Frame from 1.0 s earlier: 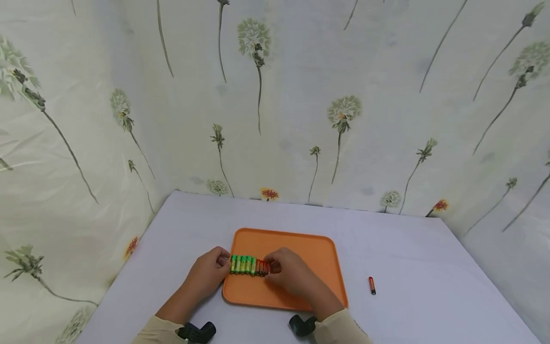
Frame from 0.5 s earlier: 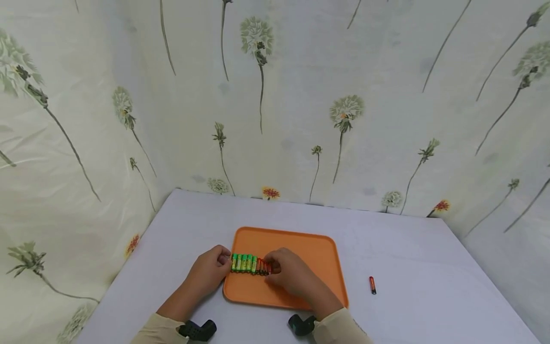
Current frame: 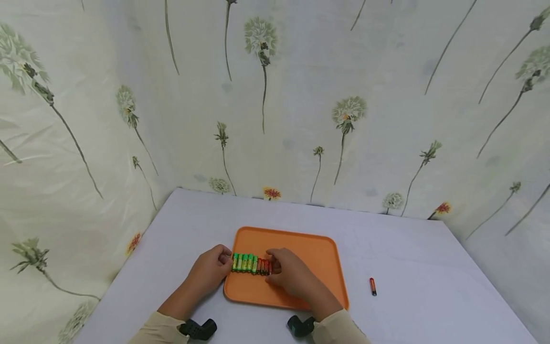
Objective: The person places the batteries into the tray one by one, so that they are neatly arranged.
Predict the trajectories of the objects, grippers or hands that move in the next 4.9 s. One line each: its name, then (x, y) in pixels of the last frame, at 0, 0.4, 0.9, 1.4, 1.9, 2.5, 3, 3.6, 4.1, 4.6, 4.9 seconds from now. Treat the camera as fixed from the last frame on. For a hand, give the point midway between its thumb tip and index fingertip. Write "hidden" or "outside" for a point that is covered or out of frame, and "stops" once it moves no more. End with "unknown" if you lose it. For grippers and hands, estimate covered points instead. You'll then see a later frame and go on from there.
right hand: (276, 263) (275, 266) (275, 265) (275, 266) (276, 264) (304, 265) (343, 267) (371, 274) (374, 281) stops

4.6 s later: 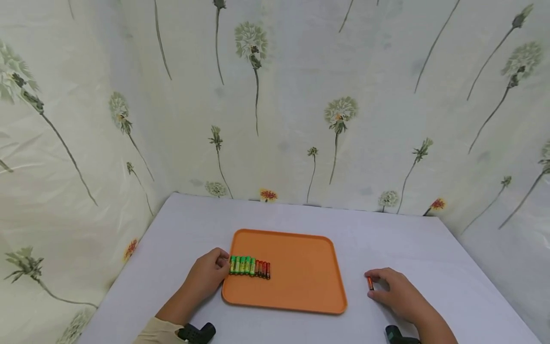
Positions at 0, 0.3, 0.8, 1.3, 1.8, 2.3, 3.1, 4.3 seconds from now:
red and black battery: (370, 284) (371, 284) (369, 281) (360, 273) (344, 261) (313, 257) (278, 266) (272, 269)
right hand: (371, 280) (371, 280) (370, 277) (362, 271) (347, 259) (318, 255) (286, 264) (280, 269)

